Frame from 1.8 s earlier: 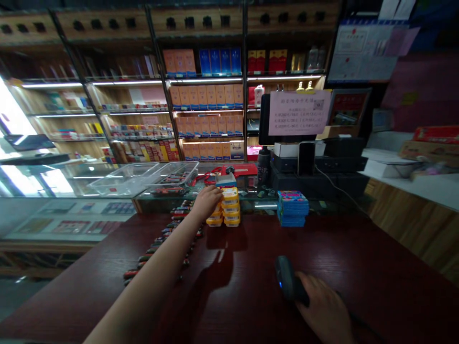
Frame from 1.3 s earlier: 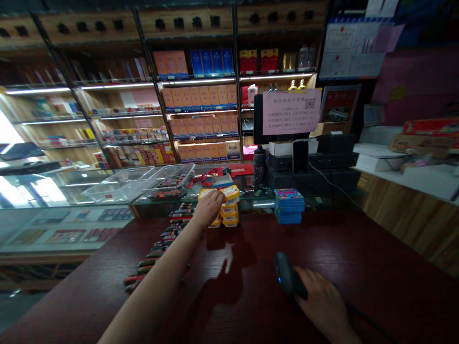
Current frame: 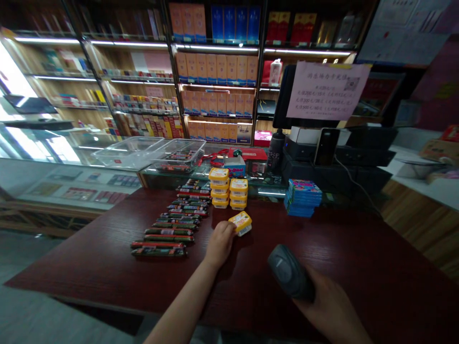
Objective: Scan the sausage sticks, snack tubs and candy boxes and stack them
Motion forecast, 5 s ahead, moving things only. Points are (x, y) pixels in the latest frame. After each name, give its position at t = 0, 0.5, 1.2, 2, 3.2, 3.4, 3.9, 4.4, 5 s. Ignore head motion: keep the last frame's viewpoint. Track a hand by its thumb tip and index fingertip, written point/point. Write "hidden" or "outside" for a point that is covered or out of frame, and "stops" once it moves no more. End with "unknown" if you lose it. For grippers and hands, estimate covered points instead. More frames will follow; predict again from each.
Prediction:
yellow-lidded snack tub: (241, 224) (252, 225) (276, 202) (277, 206) stops
yellow-lidded snack tub: (239, 185) (239, 185) (239, 185) (241, 186) (244, 223) (244, 223) (251, 221) (278, 193) (278, 196)
left hand: (235, 232)/(238, 229) (246, 232)/(248, 224) (271, 209)/(273, 203) (233, 192)/(237, 190) (237, 229)/(240, 225) (236, 230)/(240, 225) (242, 228)/(246, 224) (271, 198)/(276, 198) (271, 203)/(271, 202)
right hand: (296, 290)/(291, 269) (304, 279)/(298, 261) (305, 277)/(299, 259) (303, 278)/(298, 261) (283, 283)/(281, 272) (288, 284)/(287, 267) (308, 282)/(302, 262) (307, 278)/(301, 261) (307, 278)/(300, 260)

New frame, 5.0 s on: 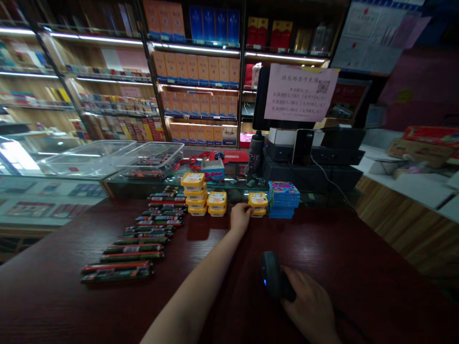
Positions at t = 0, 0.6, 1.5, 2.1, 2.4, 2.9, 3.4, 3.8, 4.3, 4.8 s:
black handheld barcode scanner: (273, 275) (273, 277) (274, 277) (259, 281) (260, 283) (271, 274) (268, 276) stops
yellow-lidded snack tub: (217, 199) (217, 199) (220, 232) (220, 234) (220, 234) (220, 234) (245, 201) (261, 191) stops
left hand: (252, 209)/(251, 207) (227, 213)/(232, 206) (211, 238)/(216, 232) (214, 243)/(219, 238) (213, 244)/(220, 238) (209, 242)/(214, 234) (236, 209)/(241, 205) (252, 198)/(256, 195) (250, 204)/(253, 196) (213, 216)/(216, 215)
right hand: (287, 288)/(280, 269) (287, 289)/(280, 271) (288, 290)/(279, 273) (251, 301)/(255, 284) (252, 303)/(255, 289) (284, 289)/(277, 273) stops

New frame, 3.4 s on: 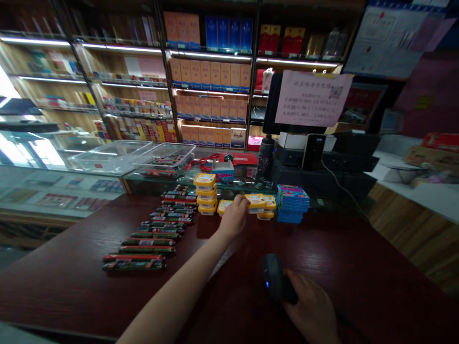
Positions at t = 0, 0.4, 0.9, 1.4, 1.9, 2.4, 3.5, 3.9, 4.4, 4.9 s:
black handheld barcode scanner: (275, 277) (275, 278) (275, 278) (276, 279) (276, 279) (266, 280) (273, 276) stops
yellow-lidded snack tub: (255, 202) (269, 193) stops
yellow-lidded snack tub: (224, 207) (224, 207) (224, 207) (228, 207) (228, 225) (229, 229) (236, 218) (270, 178) (269, 184) (270, 185)
left hand: (245, 209)/(250, 205) (261, 199)/(265, 197) (259, 205)/(262, 197) (222, 215)/(225, 214) (221, 232)/(225, 229) (223, 234)/(225, 229) (226, 223)/(231, 220) (263, 185)/(268, 183) (266, 190)/(268, 188) (201, 192)/(203, 181)
right hand: (290, 292)/(283, 273) (292, 292)/(282, 272) (292, 292)/(283, 273) (291, 292)/(283, 274) (290, 293)/(282, 276) (256, 299)/(261, 283) (286, 290)/(281, 272) (288, 289)/(279, 271) (289, 290)/(280, 270) (285, 291)/(281, 274)

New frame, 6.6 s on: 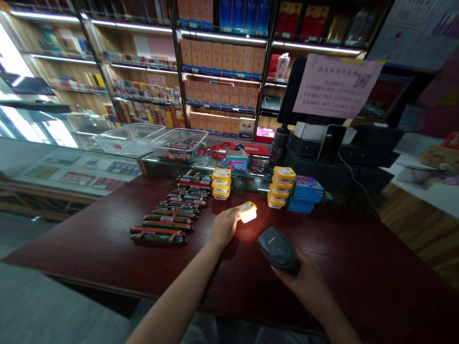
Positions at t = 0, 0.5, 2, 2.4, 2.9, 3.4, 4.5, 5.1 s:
black handheld barcode scanner: (278, 250) (280, 255) (283, 260) (282, 259) (284, 257) (278, 251) (275, 257) (274, 257)
yellow-lidded snack tub: (247, 211) (249, 214) (278, 213) stops
yellow-lidded snack tub: (222, 175) (222, 175) (222, 175) (227, 173) (243, 209) (244, 211) (282, 200) (281, 203)
left hand: (239, 218)/(241, 213) (240, 220)/(243, 214) (214, 180)/(216, 175) (220, 181)/(224, 179) (234, 214)/(236, 212) (237, 218)/(237, 216) (273, 207)/(276, 204) (270, 212)/(275, 204)
right hand: (274, 265)/(273, 253) (291, 269)/(286, 257) (296, 272)/(290, 257) (298, 271)/(290, 255) (286, 273)/(283, 258) (271, 266)/(272, 254) (286, 268)/(283, 255) (287, 270)/(282, 255)

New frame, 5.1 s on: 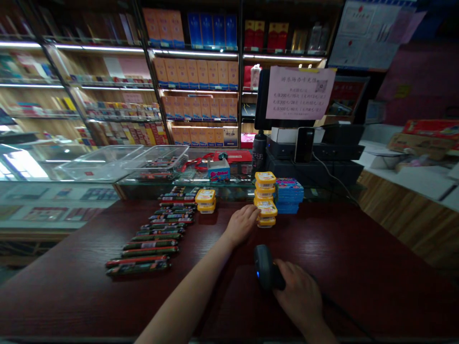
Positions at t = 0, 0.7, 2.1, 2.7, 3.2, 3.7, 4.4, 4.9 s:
yellow-lidded snack tub: (205, 196) (205, 197) (224, 225) (226, 225) (226, 225) (235, 216) (268, 199) (268, 202)
left hand: (257, 221)/(261, 212) (197, 205)/(202, 202) (218, 231)/(220, 228) (218, 232)/(221, 227) (218, 231)/(220, 227) (226, 225)/(229, 221) (262, 209)/(265, 209) (263, 217)/(257, 207)
right hand: (280, 279)/(273, 264) (278, 279)/(273, 266) (257, 287)/(260, 268) (255, 285)/(256, 269) (274, 279)/(268, 267) (277, 280)/(270, 260) stops

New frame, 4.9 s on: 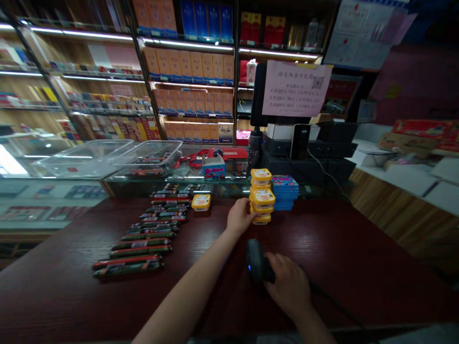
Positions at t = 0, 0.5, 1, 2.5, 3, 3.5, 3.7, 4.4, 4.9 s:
black handheld barcode scanner: (257, 262) (257, 262) (258, 263) (257, 270) (252, 273) (253, 272) (256, 269) stops
yellow-lidded snack tub: (201, 202) (201, 202) (201, 202) (214, 223) (213, 223) (213, 223) (213, 224) (247, 197) (263, 188)
left hand: (258, 214)/(252, 204) (258, 226)/(253, 208) (230, 216)/(229, 208) (207, 230)/(209, 226) (206, 230)/(209, 226) (206, 229)/(208, 227) (205, 229)/(207, 226) (236, 204)/(240, 200) (257, 195)/(260, 191)
right hand: (271, 275)/(264, 257) (272, 274)/(264, 257) (272, 276)/(264, 259) (256, 287)/(253, 273) (247, 292)/(245, 276) (250, 290)/(248, 272) (268, 281)/(261, 268) (272, 276)/(264, 261) (272, 277)/(263, 260)

